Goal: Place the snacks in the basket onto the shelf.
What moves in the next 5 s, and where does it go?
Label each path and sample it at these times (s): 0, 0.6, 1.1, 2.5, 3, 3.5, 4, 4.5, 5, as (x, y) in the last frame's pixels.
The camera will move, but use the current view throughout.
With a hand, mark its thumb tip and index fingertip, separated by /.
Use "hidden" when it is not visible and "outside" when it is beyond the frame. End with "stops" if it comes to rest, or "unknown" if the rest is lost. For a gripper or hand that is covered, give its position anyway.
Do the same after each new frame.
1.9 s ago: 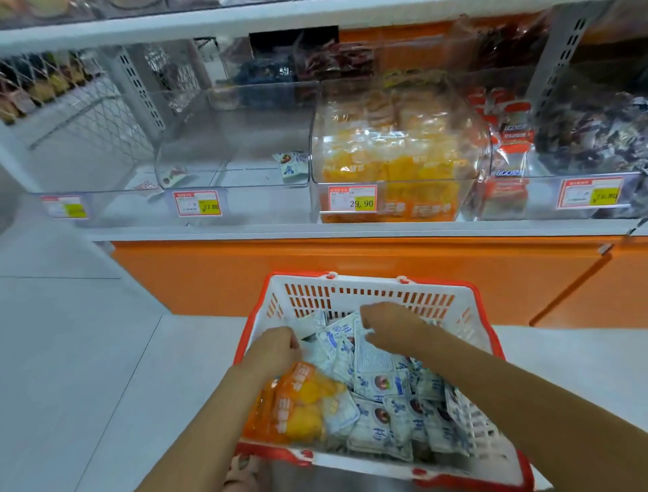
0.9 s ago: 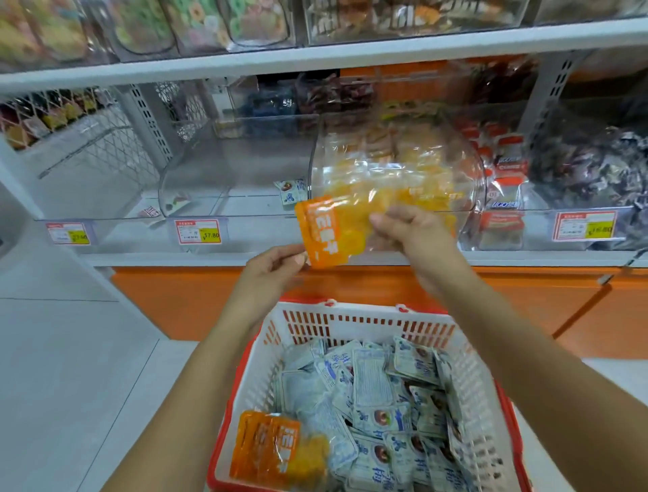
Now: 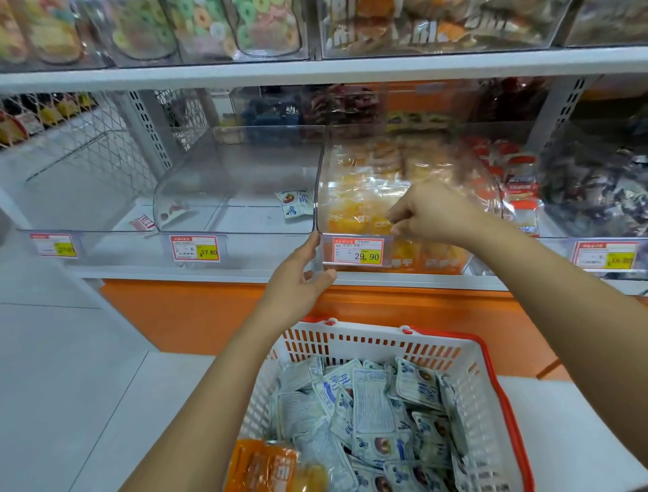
orange dried mango packet: (292, 473) (297, 482) (333, 436) (428, 224) hidden hidden hidden hidden hidden
orange dried mango packet: hidden hidden (274, 477) (274, 477) (274, 477) (281, 485) (288, 490) (316, 420) (345, 405)
orange dried mango packet: hidden hidden hidden hidden hidden hidden hidden (327, 471) outside
left hand: (334, 266)/(319, 223) (297, 432)/(298, 422) (322, 415)/(331, 424) (409, 254)/(413, 218) (293, 406)/(295, 399) (280, 455)/(282, 452) (305, 464)/(288, 458) (328, 387)/(300, 393) (343, 370)/(330, 396)
right hand: (400, 229)/(418, 230) (381, 399)/(365, 382) (366, 462)/(356, 436) (437, 227)/(450, 235) (404, 328)/(403, 328) (395, 437)/(392, 421) (365, 447)/(363, 425) (334, 441)/(334, 406) (365, 403)/(374, 396)

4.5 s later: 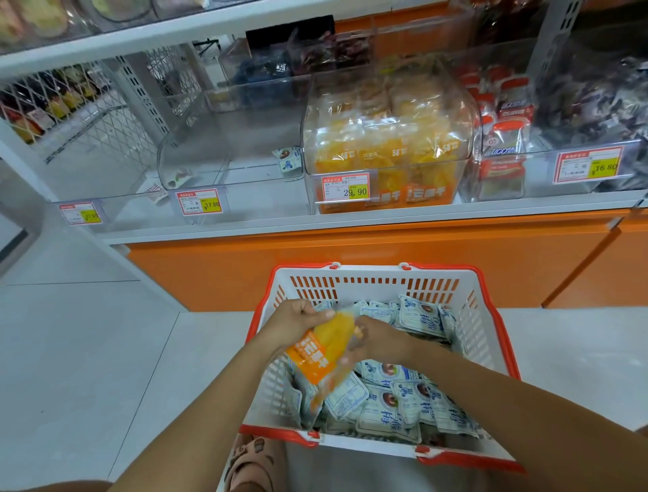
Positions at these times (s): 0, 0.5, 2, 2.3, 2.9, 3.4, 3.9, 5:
orange dried mango packet: (324, 345) (347, 329) (395, 165) hidden hidden hidden hidden hidden
orange dried mango packet: (334, 380) (343, 412) (343, 412) (343, 412) (360, 376) (428, 148) (461, 83) (435, 123)
left hand: (332, 316)/(306, 321) (342, 298)/(333, 321) (341, 219)/(342, 195) (357, 388)/(340, 376) (365, 376)/(343, 374) (391, 190)/(388, 170) (417, 146)/(401, 136) (400, 146)/(393, 138)
right hand: (340, 359)/(340, 333) (364, 325)/(372, 318) (393, 153)/(402, 161) (366, 200)/(361, 182) (379, 367)/(371, 341) (436, 155)/(433, 129) (468, 97)/(457, 74) (444, 140)/(435, 124)

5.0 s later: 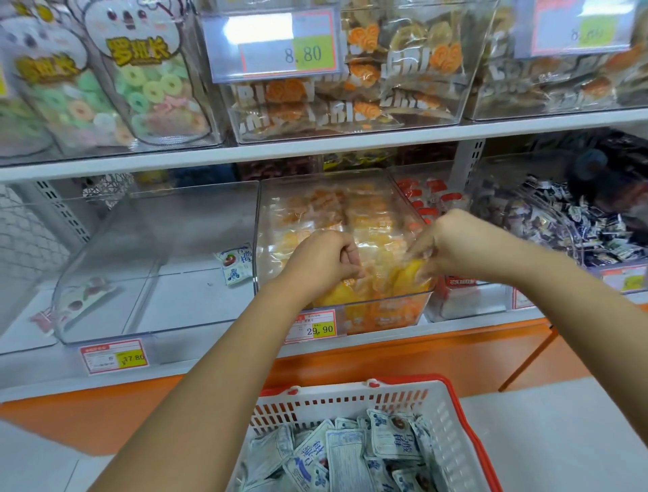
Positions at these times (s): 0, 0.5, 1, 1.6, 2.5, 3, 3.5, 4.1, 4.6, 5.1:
orange dried mango packet: (407, 276) (383, 280) hidden hidden hidden hidden hidden hidden hidden hidden
left hand: (364, 275)/(357, 268) (348, 297)/(351, 261) (339, 269)/(341, 248) (313, 297)/(305, 287) (308, 300)/(310, 302) (295, 288)/(293, 294) (284, 309)/(301, 291) (271, 308)/(276, 303) (273, 307)/(271, 302) (335, 266)/(324, 234)
right hand: (412, 279)/(399, 257) (408, 262)/(403, 270) (372, 271)/(377, 261) (350, 288)/(349, 286) (362, 283)/(355, 283) (331, 253)/(333, 248) (318, 281)/(317, 276) (265, 265)/(267, 264) (305, 283)/(301, 283) (367, 234)/(362, 222)

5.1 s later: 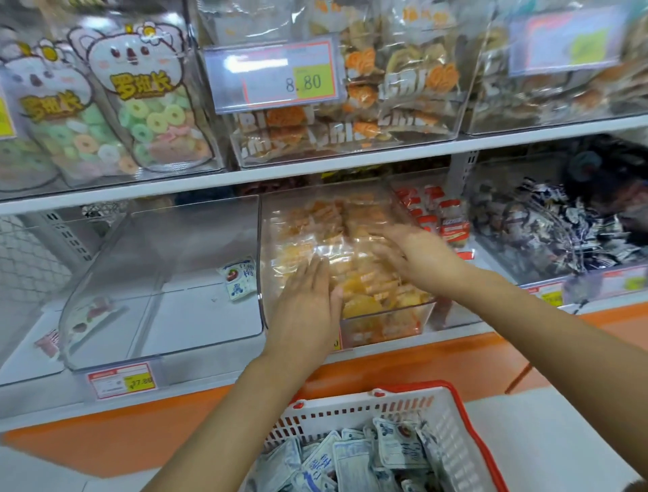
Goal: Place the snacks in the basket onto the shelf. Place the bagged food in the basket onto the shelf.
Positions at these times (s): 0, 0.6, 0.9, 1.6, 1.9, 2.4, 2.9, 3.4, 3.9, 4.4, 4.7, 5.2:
white shopping basket with red rim: (364, 451) (364, 451) (364, 451) (364, 451) (364, 451) outside (286, 449) stops
white and blue plum packet: hidden hidden hidden hidden hidden outside (305, 490) outside (76, 294) (115, 257) (98, 260) outside
white and blue plum packet: (239, 280) (239, 280) (239, 280) (239, 280) (239, 280) (239, 280) (239, 280) (239, 280) (239, 280) (239, 280) (239, 280) (209, 296)
left hand: (341, 282)/(328, 249) (348, 260)/(335, 241) (332, 254)/(308, 236) (305, 253)/(313, 263) (259, 418)/(253, 441) outside/(201, 483) outside/(255, 464) (186, 448)/(180, 438) (70, 307)/(73, 284) (89, 297)/(87, 311) (88, 297)/(105, 290) (86, 296)/(99, 281)
right hand: (370, 248)/(365, 235) (369, 254)/(369, 247) (364, 253)/(358, 250) (361, 240)/(367, 265) (318, 377)/(350, 411) outside/(344, 461) (316, 471)/(323, 471) (218, 455)/(233, 422) (168, 268)/(186, 263) (178, 245)/(211, 240) (188, 259)/(195, 262) (204, 297)/(218, 285)

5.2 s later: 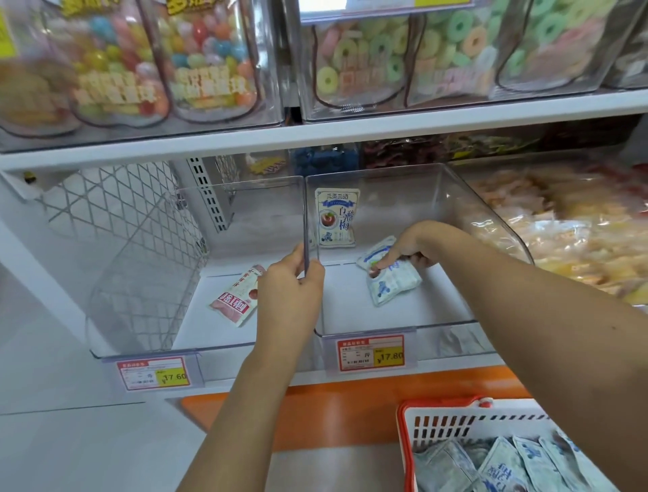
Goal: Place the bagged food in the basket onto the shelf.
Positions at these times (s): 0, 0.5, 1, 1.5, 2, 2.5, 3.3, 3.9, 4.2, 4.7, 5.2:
white shopping basket with red rim: (491, 454) (491, 454) (491, 454) (491, 454) outside outside outside stops
white and blue plum packet: (390, 272) (351, 235) (335, 227) (335, 226) (341, 229) (341, 229) (341, 229) hidden hidden hidden hidden
white and blue plum packet: hidden hidden hidden hidden hidden outside (508, 286) (338, 233) (336, 232) (340, 241) (340, 241)
left hand: (312, 255)/(311, 241) (312, 255)/(307, 245) (311, 256)/(316, 242) (309, 255)/(311, 235) outside/(423, 488) outside (350, 298)/(354, 327) (316, 291)/(311, 308) (316, 290)/(313, 300) (323, 322)/(310, 292) (340, 351)/(317, 290)
right hand: (377, 273)/(400, 260) (354, 238)/(360, 236) (339, 224)/(354, 222) (351, 223)/(366, 228) (493, 397)/(528, 419) (504, 481)/(482, 450) (523, 308)/(500, 300) (347, 239)/(361, 243) (342, 236)/(351, 242) (408, 323)/(446, 357) outside/(475, 481)

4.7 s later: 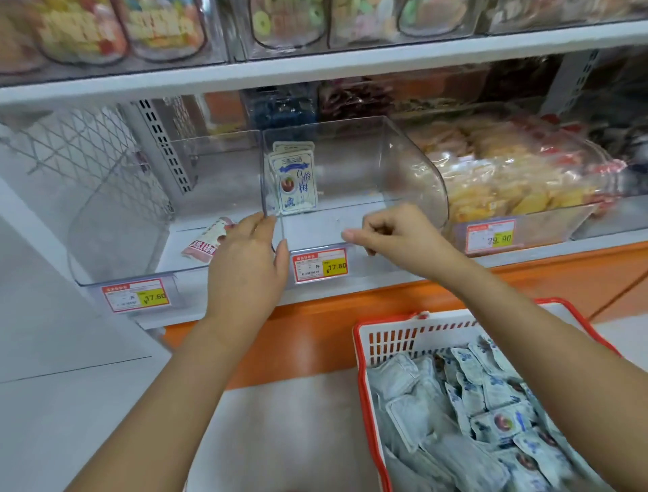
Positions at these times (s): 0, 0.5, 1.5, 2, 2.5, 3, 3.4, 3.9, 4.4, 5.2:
white shopping basket with red rim: (491, 411) (491, 411) (491, 411) (491, 411) (491, 411) (491, 411) (515, 425) (518, 430) stops
white and blue plum packet: hidden (417, 409) (343, 176) (297, 191) (297, 191) (298, 191) (298, 191) (298, 191) (298, 191) hidden
white and blue plum packet: hidden hidden (400, 381) (400, 381) (400, 381) (400, 381) (392, 390) (408, 354) (354, 189) (300, 201)
left hand: (278, 241)/(267, 219) (294, 261)/(272, 216) (271, 220)/(273, 203) (269, 217)/(268, 190) (273, 220)/(263, 193) (376, 352)/(373, 360) (378, 388)/(386, 374) (392, 376)/(383, 346) (293, 208)/(296, 213) (263, 226)/(262, 215)
right hand: (343, 231)/(373, 255) (400, 433)/(416, 377) (344, 191)/(354, 179) (297, 194)/(309, 186) (300, 171)/(319, 172) (391, 320)/(413, 330) (417, 394)/(389, 356) (417, 378)/(408, 365) (355, 206)/(357, 211) (298, 198)/(326, 181)

